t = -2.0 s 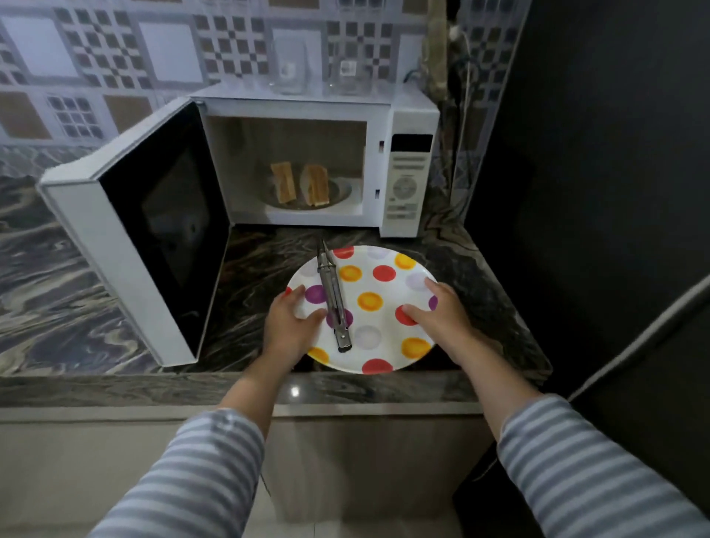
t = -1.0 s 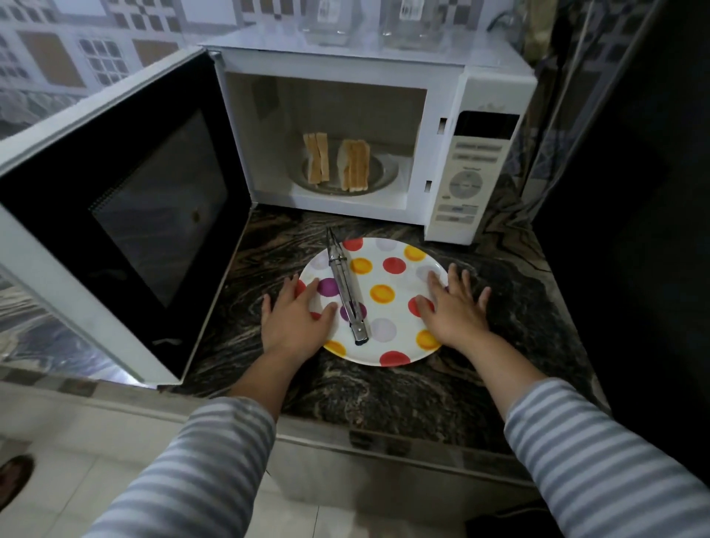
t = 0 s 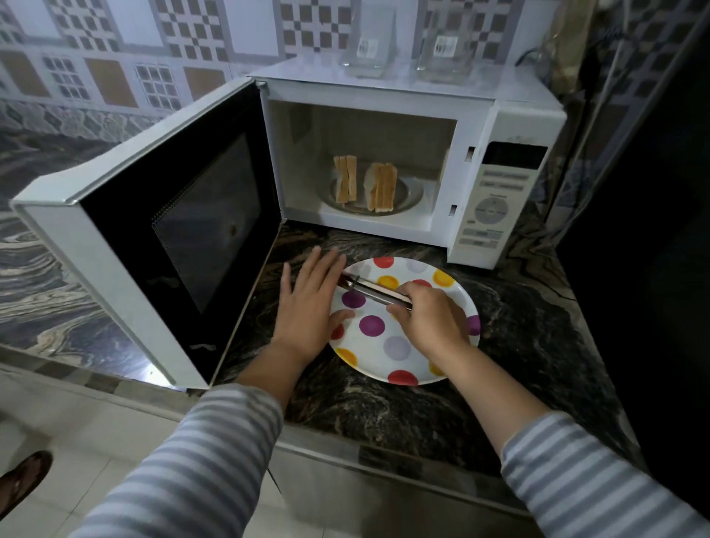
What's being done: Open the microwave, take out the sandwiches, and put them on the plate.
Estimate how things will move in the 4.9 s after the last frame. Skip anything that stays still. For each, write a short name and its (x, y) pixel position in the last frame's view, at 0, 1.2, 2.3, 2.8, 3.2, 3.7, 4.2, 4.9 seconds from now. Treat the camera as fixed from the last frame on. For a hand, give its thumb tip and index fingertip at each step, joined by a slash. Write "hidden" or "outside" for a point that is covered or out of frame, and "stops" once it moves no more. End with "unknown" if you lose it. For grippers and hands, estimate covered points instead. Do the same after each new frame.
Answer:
metal tongs: (383, 294) (386, 300) (364, 210) (351, 196) (359, 200) (397, 282) (401, 289) (406, 203)
triangular sandwich: (345, 179) (345, 179) (345, 179) (348, 175) (348, 178) (379, 255) (389, 268) (393, 275)
left hand: (351, 305)/(340, 251) (367, 295)/(369, 285) (343, 311)/(328, 276) (344, 310)/(334, 273) (335, 305)/(328, 273) (304, 299)/(303, 268) (296, 297)/(292, 268) (296, 295)/(293, 267)
right hand: (390, 297)/(394, 287) (400, 308)/(401, 293) (359, 212)/(377, 224) (353, 202)/(359, 209) (361, 202)/(370, 210) (404, 293)/(411, 284) (411, 304)/(422, 300) (399, 209)/(423, 223)

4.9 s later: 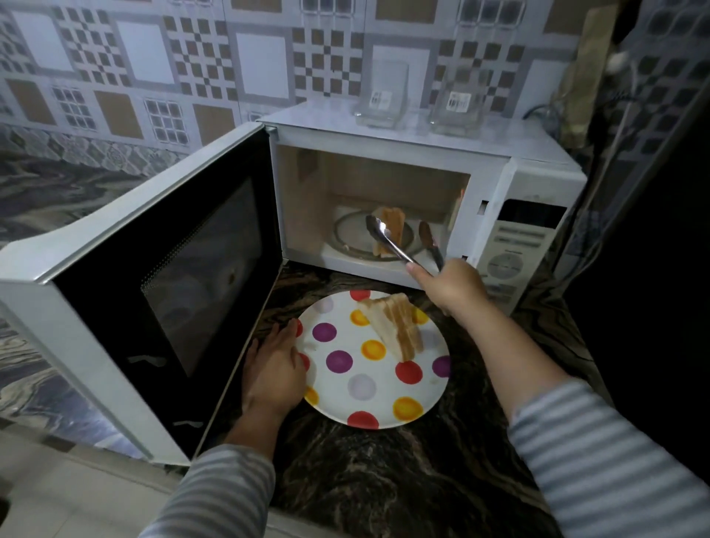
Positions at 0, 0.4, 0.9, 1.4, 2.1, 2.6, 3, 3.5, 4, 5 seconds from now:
metal tongs: (413, 250) (392, 237) (388, 235) (374, 264) (373, 362) (411, 384) (444, 328) (413, 326) (421, 328) (417, 343)
triangular sandwich: (388, 231) (389, 228) (382, 227) (357, 248) (359, 342) (369, 356) stops
left hand: (295, 347)/(292, 315) (296, 348)/(295, 317) (297, 346)/(295, 314) (297, 344)/(293, 312) (295, 345)/(292, 313) (295, 341)/(290, 313) (382, 304)/(360, 250) (400, 334)/(401, 298) (390, 331)/(389, 303) (397, 356)/(412, 303)
right hand: (409, 261)/(433, 275) (387, 243)/(404, 259) (391, 242)/(406, 255) (386, 277)/(396, 292) (386, 379)/(399, 370) (424, 408)/(433, 392) (458, 344)/(465, 338) (421, 341)/(422, 314) (451, 341)/(455, 329) (437, 352)/(444, 339)

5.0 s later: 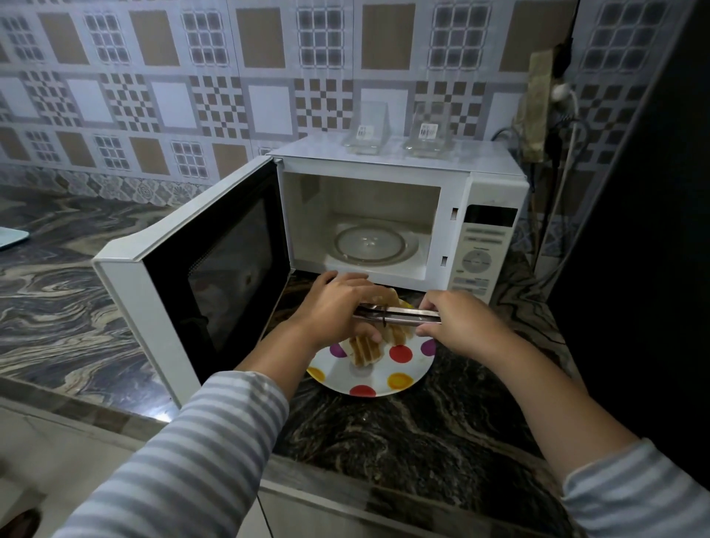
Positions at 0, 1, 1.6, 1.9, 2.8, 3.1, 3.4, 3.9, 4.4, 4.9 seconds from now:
white polka-dot plate: (367, 345) (367, 345) (366, 342) (364, 343) (377, 354) (380, 423) outside outside outside (11, 412)
metal tongs: (394, 316) (334, 347) stops
left hand: (382, 332)/(393, 290) (322, 361)/(289, 330) (302, 348)/(307, 323) (313, 338)/(311, 320) (326, 346)/(321, 324) (311, 416)/(305, 379) outside outside outside outside
right hand: (413, 327)/(419, 317) (346, 363)/(366, 355) (421, 328)/(431, 310) (413, 334)/(421, 313) (432, 349)/(442, 328) (444, 420)/(458, 382) outside/(442, 506) outside outside (78, 401)/(104, 358)

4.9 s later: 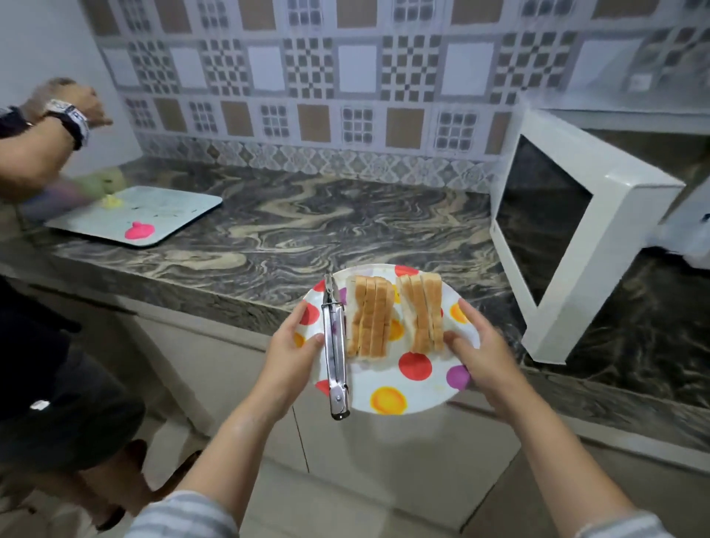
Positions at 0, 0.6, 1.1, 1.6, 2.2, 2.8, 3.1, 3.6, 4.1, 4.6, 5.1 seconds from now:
white polka-dot plate: (385, 338) (396, 265) (395, 267) (482, 221) stops
white microwave door with dark window: (560, 227) (560, 227) (560, 227) (560, 227) (564, 220) (625, 195) (624, 190) (615, 186) (616, 185) (613, 185) (619, 183)
left hand: (323, 331)/(309, 294) (356, 260)/(351, 239) (357, 256)/(356, 241) (383, 209)/(388, 192) (638, 117)/(663, 111) outside/(709, 87) outside/(694, 90) (704, 135)/(695, 93) (700, 137)/(688, 97) (698, 131)/(684, 98) (689, 133)/(696, 90)
right hand: (448, 331)/(455, 294) (440, 269)/(454, 251) (440, 269)/(454, 255) (459, 221)/(472, 206) (621, 154)/(681, 93) outside outside outside outside outside outside

